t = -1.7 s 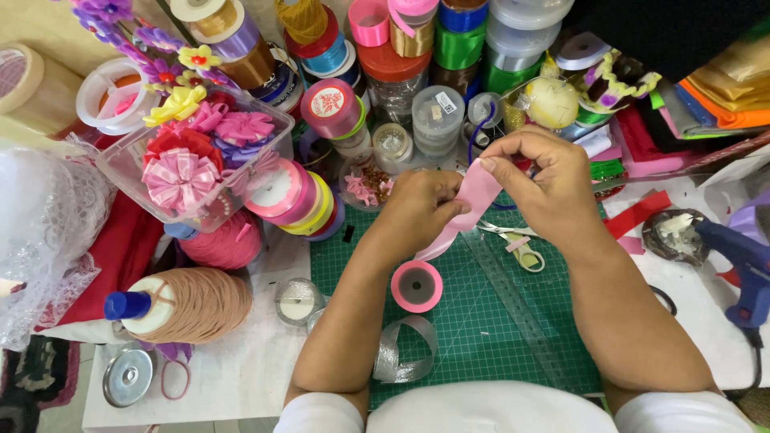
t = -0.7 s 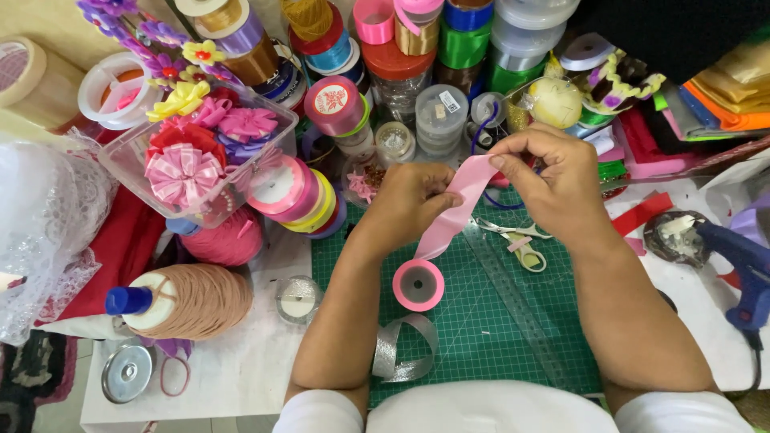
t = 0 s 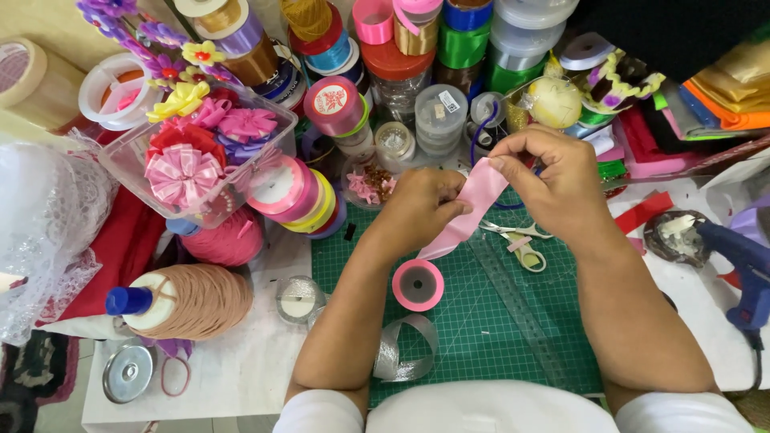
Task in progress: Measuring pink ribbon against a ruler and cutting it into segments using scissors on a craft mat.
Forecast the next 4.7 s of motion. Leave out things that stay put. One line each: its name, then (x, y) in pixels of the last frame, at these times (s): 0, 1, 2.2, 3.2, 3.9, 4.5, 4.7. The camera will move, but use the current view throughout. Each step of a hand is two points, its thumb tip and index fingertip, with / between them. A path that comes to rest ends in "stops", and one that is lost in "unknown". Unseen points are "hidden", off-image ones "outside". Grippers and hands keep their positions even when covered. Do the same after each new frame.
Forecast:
pink satin ribbon strip: (481, 188) (476, 184) (450, 172) (452, 186) (461, 194) (459, 181) (450, 178)
small white-handled scissors: (516, 237) (516, 237) (516, 237) (543, 239) (536, 237) (512, 243) (512, 243)
left hand: (461, 207)/(457, 207) (454, 204)/(454, 201) (460, 171)/(449, 187) (458, 165)/(463, 176) (469, 176)/(470, 186) (448, 167)/(455, 158) (442, 163)/(446, 157)
right hand: (493, 157)/(492, 158) (496, 156)/(493, 157) (543, 256)/(550, 241) (549, 269)/(539, 261) (549, 264)/(523, 267) (538, 284)/(543, 250) (610, 305)/(618, 279)

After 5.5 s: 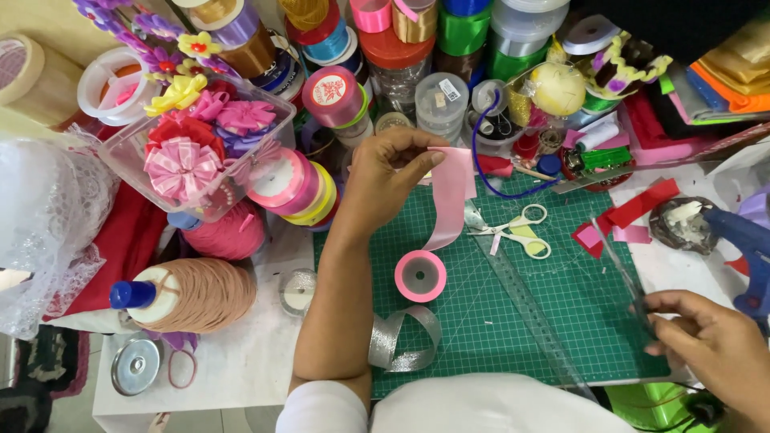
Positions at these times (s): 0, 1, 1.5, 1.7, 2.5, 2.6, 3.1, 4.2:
pink satin ribbon strip: (455, 172) (484, 206) (483, 203) (487, 203) stops
large black-handled scissors: (633, 291) (553, 250) (544, 250) (547, 253) (539, 252) (538, 252) (540, 252) (537, 258)
left hand: (442, 153)/(448, 150) (480, 195)/(482, 167) (495, 212)/(506, 176) (494, 215)/(506, 188) (491, 222)/(505, 197) (493, 222)/(504, 198) (492, 225)/(504, 198) (491, 228)/(503, 200)
right hand: (655, 318)/(643, 308) (599, 281)/(542, 283) (578, 288)/(542, 280) (583, 288)/(544, 280) (563, 288)/(545, 285) (564, 288)/(545, 286) (565, 289)/(549, 287) (560, 291)/(560, 293)

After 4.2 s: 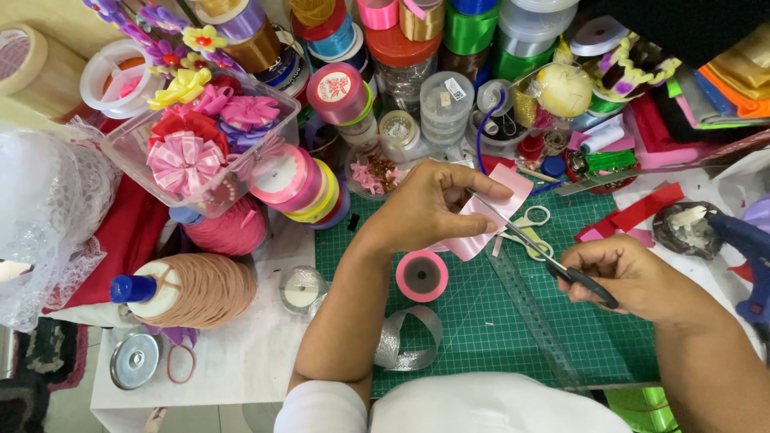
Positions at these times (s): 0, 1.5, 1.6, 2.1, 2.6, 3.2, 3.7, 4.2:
pink satin ribbon strip: (494, 208) (444, 123) (443, 123) (445, 123) (435, 110) (489, 116) (500, 149) (494, 147)
pink ribbon spool: (421, 275) (421, 275) (421, 275) (421, 276) (423, 213) (433, 218) stops
left hand: (496, 228)/(509, 200) (458, 156)/(450, 127) (456, 156)/(448, 127) (454, 162)/(448, 125) (436, 136)/(436, 116) (455, 165)/(464, 143) (465, 165)/(474, 142) (487, 159)/(476, 155)
right hand: (564, 293)/(563, 295) (551, 276)/(552, 265) (518, 303)/(511, 288) (439, 293)/(434, 281) (432, 229)/(433, 217) (497, 125)/(545, 78) (541, 110)/(525, 104) (516, 132)/(508, 126)

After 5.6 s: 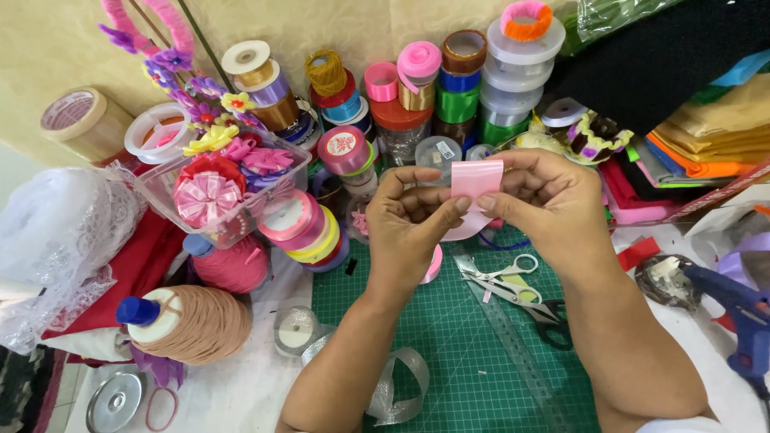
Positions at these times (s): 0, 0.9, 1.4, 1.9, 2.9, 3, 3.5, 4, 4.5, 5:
pink satin ribbon strip: (476, 182) (473, 180) (481, 186) (494, 213) (485, 207) (486, 206) (484, 212) (465, 195) (458, 212) (443, 198)
left hand: (470, 201)/(440, 177) (468, 201)/(438, 174) (473, 208)/(442, 172) (480, 224)/(456, 172) (475, 221)/(448, 168) (475, 221)/(450, 169) (470, 209)/(444, 160) (443, 183)/(435, 165) (465, 199)/(461, 172) (454, 196)/(445, 166)
right hand: (481, 200)/(489, 161) (482, 192)/(488, 195) (481, 197)/(498, 152) (481, 204)/(480, 196) (490, 185)/(490, 187) (490, 181)/(490, 187) (492, 187)/(491, 191) (474, 191)/(470, 175) (481, 194)/(473, 197) (475, 182)/(475, 177)

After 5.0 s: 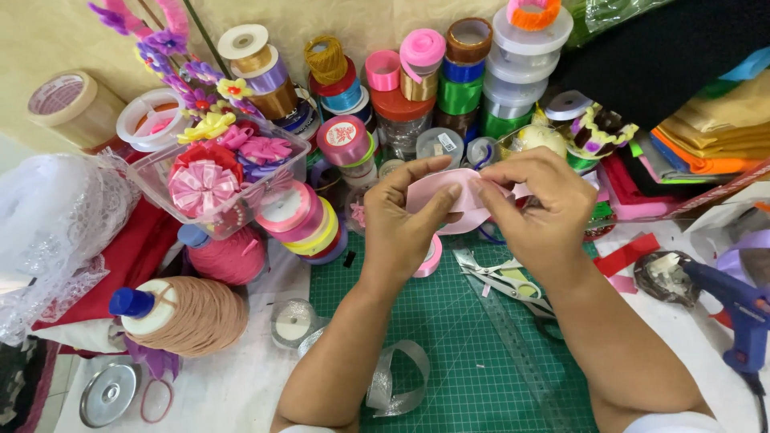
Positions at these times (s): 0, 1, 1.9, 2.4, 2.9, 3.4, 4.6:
pink satin ribbon strip: (445, 190) (415, 189) (402, 185) (408, 178) (438, 196) (453, 195) (460, 192)
left hand: (457, 188)/(448, 157) (433, 172)/(433, 172) (422, 163)/(421, 164) (439, 189)/(393, 134) (459, 207)/(418, 127) (466, 210)/(426, 135) (466, 213)/(425, 134)
right hand: (478, 173)/(479, 169) (450, 185)/(448, 179) (453, 195)/(433, 175) (472, 201)/(455, 156) (458, 197)/(457, 182) (467, 189)/(468, 184) (467, 185)/(472, 177)

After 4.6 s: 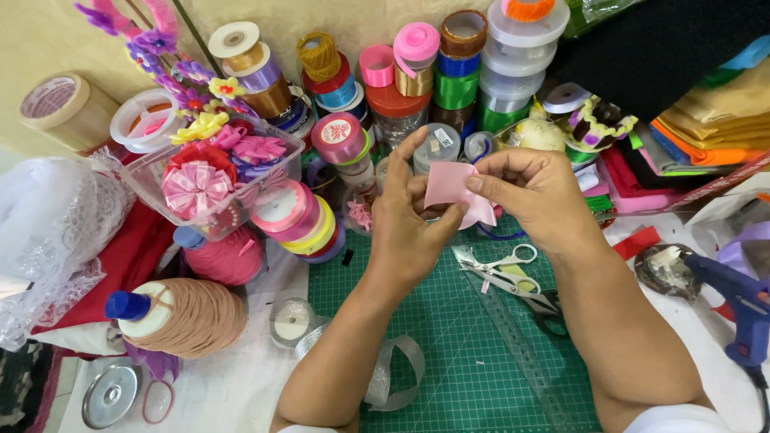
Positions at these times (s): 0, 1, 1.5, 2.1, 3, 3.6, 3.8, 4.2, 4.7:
pink satin ribbon strip: (456, 188) (452, 194) (439, 187) (427, 181) (418, 172) (430, 178) (439, 194) (452, 252) (458, 208)
left hand: (462, 208)/(419, 130) (458, 210)/(429, 138) (453, 206)/(418, 132) (438, 200)/(400, 128) (433, 185)/(380, 120) (454, 188)/(406, 132) (455, 196)/(409, 127) (457, 235)/(460, 168) (446, 196)/(419, 135)
right hand: (463, 180)/(468, 172) (464, 179)/(466, 177) (460, 189)/(461, 188) (458, 193)/(458, 193) (462, 178)/(459, 171) (463, 174)/(458, 177) (468, 188)/(465, 191) (472, 226)/(472, 232) (475, 178)/(464, 177)

